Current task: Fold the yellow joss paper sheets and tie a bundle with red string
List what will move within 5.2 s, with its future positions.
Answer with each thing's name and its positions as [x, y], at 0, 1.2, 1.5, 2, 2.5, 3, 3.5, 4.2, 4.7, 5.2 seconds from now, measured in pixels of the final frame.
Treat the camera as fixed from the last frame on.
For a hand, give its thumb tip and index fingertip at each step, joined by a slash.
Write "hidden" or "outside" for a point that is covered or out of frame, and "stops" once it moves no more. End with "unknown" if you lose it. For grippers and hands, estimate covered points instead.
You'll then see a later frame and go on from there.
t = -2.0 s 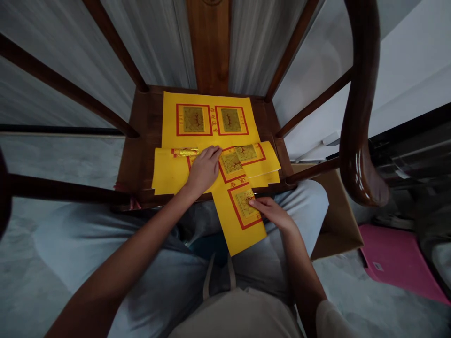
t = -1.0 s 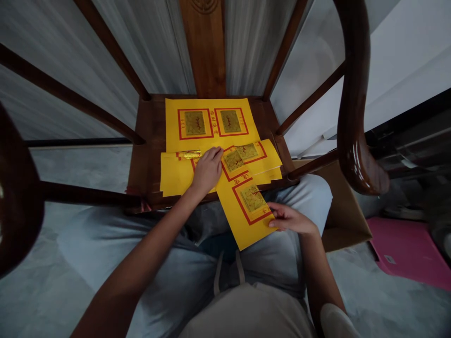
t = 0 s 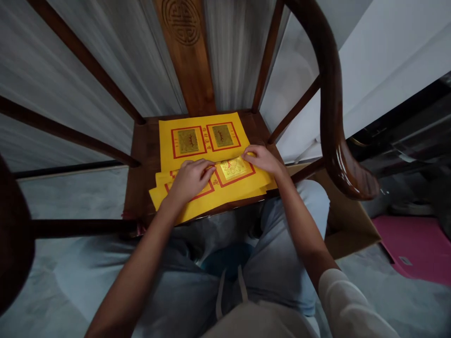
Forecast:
yellow joss paper sheet: [217, 184] [208, 184] [212, 181] [212, 179] [211, 178] [210, 176] [184, 200] stops
yellow joss paper sheet: [205, 138] [205, 138] [205, 138] [205, 138] [205, 138] [205, 138] [205, 139] [205, 110] [210, 155] [216, 168]
left hand: [214, 168]/[216, 169] [236, 200]/[240, 183] [235, 194]/[239, 187] [236, 195]/[239, 190] [235, 195]/[242, 191] [236, 195]/[240, 189] [217, 178]/[219, 165] [221, 178]/[217, 161] [173, 152]/[193, 154] [160, 152]/[190, 152]
right hand: [243, 156]/[243, 160] [246, 162]/[243, 158] [249, 163]/[245, 159] [238, 166]/[240, 162] [228, 166]/[226, 164] [224, 158]/[225, 159] [224, 161]/[221, 155] [253, 115]/[246, 123] [250, 156]/[251, 160] [247, 169]/[252, 162]

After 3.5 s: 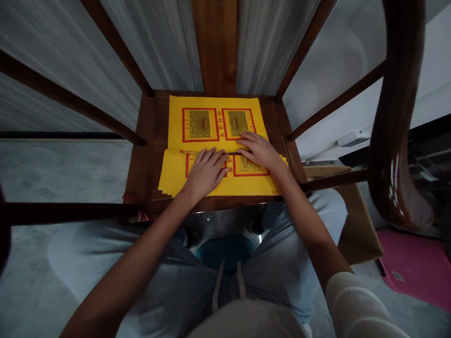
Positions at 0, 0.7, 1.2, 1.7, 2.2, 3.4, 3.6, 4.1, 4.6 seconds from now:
yellow joss paper sheet: [219, 123] [227, 87] [224, 142] [229, 159] [234, 162] [236, 162] [234, 162] [234, 161] [238, 162]
left hand: [228, 169]/[232, 155] [234, 171]/[232, 151] [184, 133]/[206, 139] [169, 131]/[202, 136] [212, 153]/[209, 146] [205, 153]/[199, 144] [201, 152]/[196, 144] [201, 149]/[194, 144] [205, 150]/[201, 146]
right hand: [238, 151]/[234, 144] [287, 103]/[272, 111] [268, 150]/[268, 155] [263, 164]/[268, 156] [266, 162]/[269, 166] [264, 174]/[268, 161] [265, 173]/[273, 163] [273, 187]/[272, 174] [279, 192]/[278, 178]

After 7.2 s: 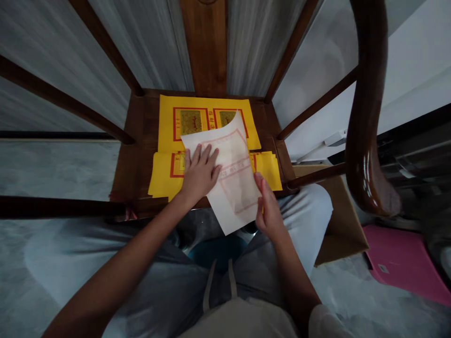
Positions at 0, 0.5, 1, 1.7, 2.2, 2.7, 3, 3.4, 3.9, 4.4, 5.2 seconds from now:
yellow joss paper sheet: [229, 172] [223, 172] [229, 176] [238, 181] [236, 191] [241, 195] [242, 196] [243, 198] [242, 198] [243, 197] [246, 197]
left hand: [221, 166]/[219, 151] [218, 171]/[219, 157] [221, 170]/[220, 152] [193, 141]/[204, 139] [222, 157]/[214, 148] [222, 160]/[212, 147] [219, 158]/[211, 149] [216, 155]/[211, 149] stops
right hand: [259, 202]/[263, 180] [238, 253]/[229, 213] [218, 151]/[221, 146] [234, 170]/[232, 156] [230, 163]/[229, 157] [227, 162]/[227, 154] [229, 162]/[230, 154] [227, 163]/[231, 154] [226, 164]/[231, 153] [233, 153]/[232, 152] [237, 148]/[237, 152]

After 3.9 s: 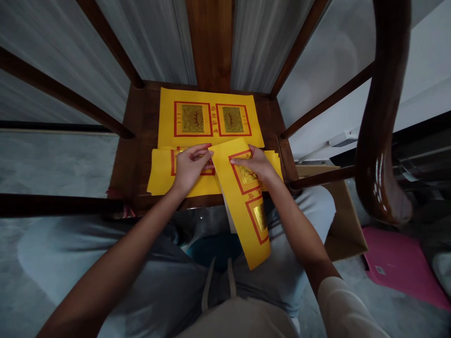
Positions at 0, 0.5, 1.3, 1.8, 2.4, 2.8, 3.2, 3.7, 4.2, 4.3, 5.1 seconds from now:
yellow joss paper sheet: [244, 197] [244, 196] [248, 197] [248, 198] [246, 197] [245, 197] [243, 192] [238, 184] [236, 179] [236, 178] [236, 173]
left hand: [215, 152]/[211, 146] [218, 151]/[212, 147] [216, 151]/[213, 148] [216, 151]/[213, 147] [217, 150]/[213, 148] [214, 149]/[211, 148] [225, 157]/[223, 159] [219, 157]/[215, 159] [214, 152]/[214, 154] [214, 152]/[214, 154] [226, 168]/[223, 169]
right hand: [228, 162]/[233, 151] [236, 151]/[234, 150] [240, 146]/[240, 149] [239, 146]/[239, 150] [238, 146]/[238, 150] [244, 140]/[241, 146] [249, 136]/[249, 147] [244, 146]/[241, 153] [239, 156]/[237, 158] [238, 157]/[237, 158] [244, 152]/[241, 157]

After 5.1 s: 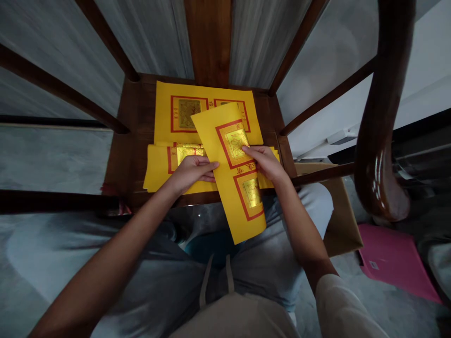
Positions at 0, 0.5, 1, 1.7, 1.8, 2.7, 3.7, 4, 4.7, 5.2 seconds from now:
yellow joss paper sheet: [234, 170] [230, 168] [227, 159] [225, 148] [227, 148] [228, 135] [231, 135] [229, 132] [231, 129] [227, 124]
left hand: [224, 165]/[221, 166] [219, 160]/[215, 162] [224, 170]/[219, 169] [223, 170]/[218, 171] [222, 168]/[217, 168] [227, 182]/[216, 183] [226, 182]/[216, 181] [220, 168]/[212, 169] [208, 152]/[206, 161] [230, 163]/[223, 182]
right hand: [242, 149]/[239, 154] [240, 154]/[238, 161] [241, 152]/[238, 160] [239, 160]/[243, 169] [238, 164]/[241, 171] [240, 163]/[249, 171] [237, 167]/[238, 168] [240, 173]/[242, 176] [237, 172]/[247, 178] [223, 164]/[233, 175]

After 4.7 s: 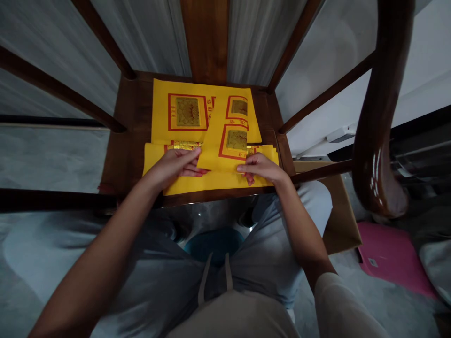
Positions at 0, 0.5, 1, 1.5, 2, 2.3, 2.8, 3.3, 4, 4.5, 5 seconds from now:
yellow joss paper sheet: [228, 127] [224, 122] [226, 137] [238, 169] [236, 165] [242, 175] [235, 179] [226, 166] [235, 162] [234, 164] [233, 166]
left hand: [206, 150]/[204, 159] [228, 161]/[221, 180] [247, 189]/[245, 207] [262, 225]/[261, 249] [270, 245]/[270, 261] [218, 168]/[213, 179] [196, 142]/[193, 139] [175, 138]/[169, 131] [184, 158]/[179, 151] [185, 166]/[177, 159] [180, 173]/[172, 164]
right hand: [235, 170]/[245, 177] [221, 162]/[231, 173] unknown

